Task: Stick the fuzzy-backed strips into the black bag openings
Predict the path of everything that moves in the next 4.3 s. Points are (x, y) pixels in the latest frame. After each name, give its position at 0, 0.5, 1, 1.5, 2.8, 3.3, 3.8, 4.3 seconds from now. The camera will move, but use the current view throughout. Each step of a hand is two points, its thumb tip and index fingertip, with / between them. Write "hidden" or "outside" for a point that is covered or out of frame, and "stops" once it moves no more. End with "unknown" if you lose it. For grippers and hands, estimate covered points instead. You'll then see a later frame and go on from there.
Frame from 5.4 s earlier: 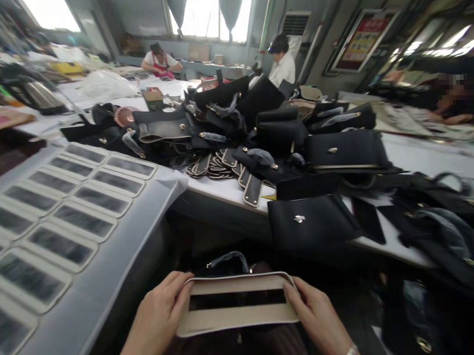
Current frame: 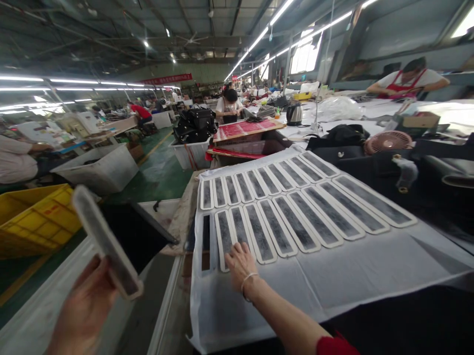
cream-edged fuzzy strip with black flap: (107, 242) (328, 328) hidden hidden hidden hidden hidden hidden
right hand: (231, 270)/(226, 263) outside/(327, 286) unknown

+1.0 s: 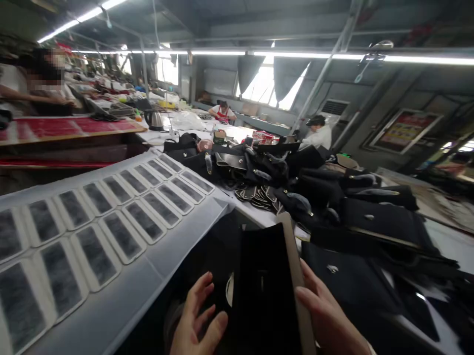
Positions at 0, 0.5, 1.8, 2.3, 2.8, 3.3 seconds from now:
black handbag with cream-edged opening: (231, 294) (231, 294) (256, 322) (261, 322) (262, 321) (257, 308)
cream-edged fuzzy strip with black flap: (289, 286) (324, 271) (268, 298) (277, 309) (274, 301) (275, 304)
left hand: (217, 301)/(209, 277) (235, 303)/(221, 281) (241, 308)/(226, 282) (241, 305)/(228, 282) (242, 308)/(228, 283) (222, 278)/(228, 277)
right hand: (298, 281)/(280, 253) (324, 286)/(328, 242) (291, 324)/(266, 276) (279, 336)/(263, 290) (274, 306)/(263, 286) (273, 308)/(262, 285)

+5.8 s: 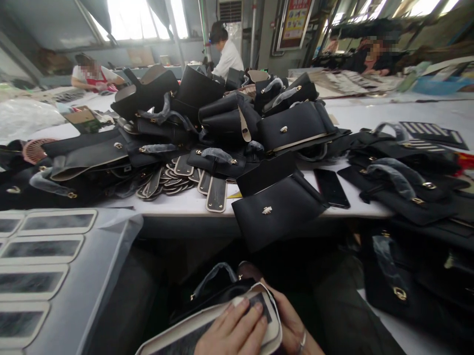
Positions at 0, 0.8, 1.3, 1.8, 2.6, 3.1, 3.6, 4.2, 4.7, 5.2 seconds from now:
black handbag with cream-edged opening: (211, 311) (208, 326) (206, 319) (201, 335) (225, 342) (225, 345) (223, 345) (223, 330) (222, 321) (219, 320)
cream-edged fuzzy strip with black flap: (211, 333) (206, 343) (205, 336) (196, 352) (217, 341) (219, 343) (217, 340) (219, 331) (223, 326) (228, 332)
left hand: (254, 350)/(272, 321) (264, 339)/(270, 326) (275, 350)/(267, 307) (244, 317)/(262, 306) (263, 302)/(269, 296) (262, 305)/(270, 305) (261, 304)/(271, 301) (260, 301)/(271, 303) (254, 297)/(271, 304) (251, 302)/(257, 310)

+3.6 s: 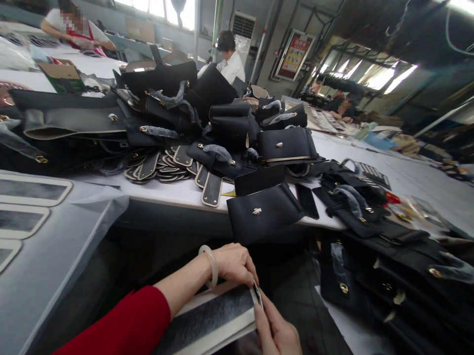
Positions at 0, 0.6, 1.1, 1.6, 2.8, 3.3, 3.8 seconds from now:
black handbag with cream-edged opening: (213, 323) (215, 310) (215, 302) (212, 301) (184, 336) (181, 329) (183, 321)
cream-edged fuzzy strip with black flap: (207, 319) (212, 311) (216, 306) (220, 311) (191, 339) (190, 331) (189, 327)
left hand: (253, 287)/(259, 285) (253, 284)/(260, 286) (246, 281)/(260, 287) (244, 285)/(247, 293) unknown
right hand: (255, 304)/(252, 288) (256, 286)/(244, 287) (254, 279)/(250, 301) (249, 282)/(248, 304) outside outside outside

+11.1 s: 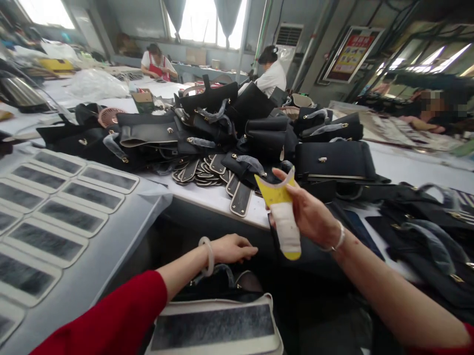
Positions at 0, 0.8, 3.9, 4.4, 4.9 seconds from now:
black handbag with cream-edged opening: (213, 306) (206, 297) (200, 317) (203, 321) (213, 348)
cream-edged fuzzy strip with black flap: (213, 327) (213, 327) (190, 330) (202, 330) (223, 332)
yellow scraper with taped handle: (282, 213) (222, 232) (216, 200) stops
left hand: (259, 251)/(254, 259) (195, 272)/(198, 282) (212, 285)/(211, 283) (212, 276)/(208, 277) (160, 287)/(172, 275)
right hand: (283, 187)/(273, 174) (222, 236)/(217, 213) (143, 305)/(143, 313) (165, 311)/(161, 295) (164, 314)/(169, 283)

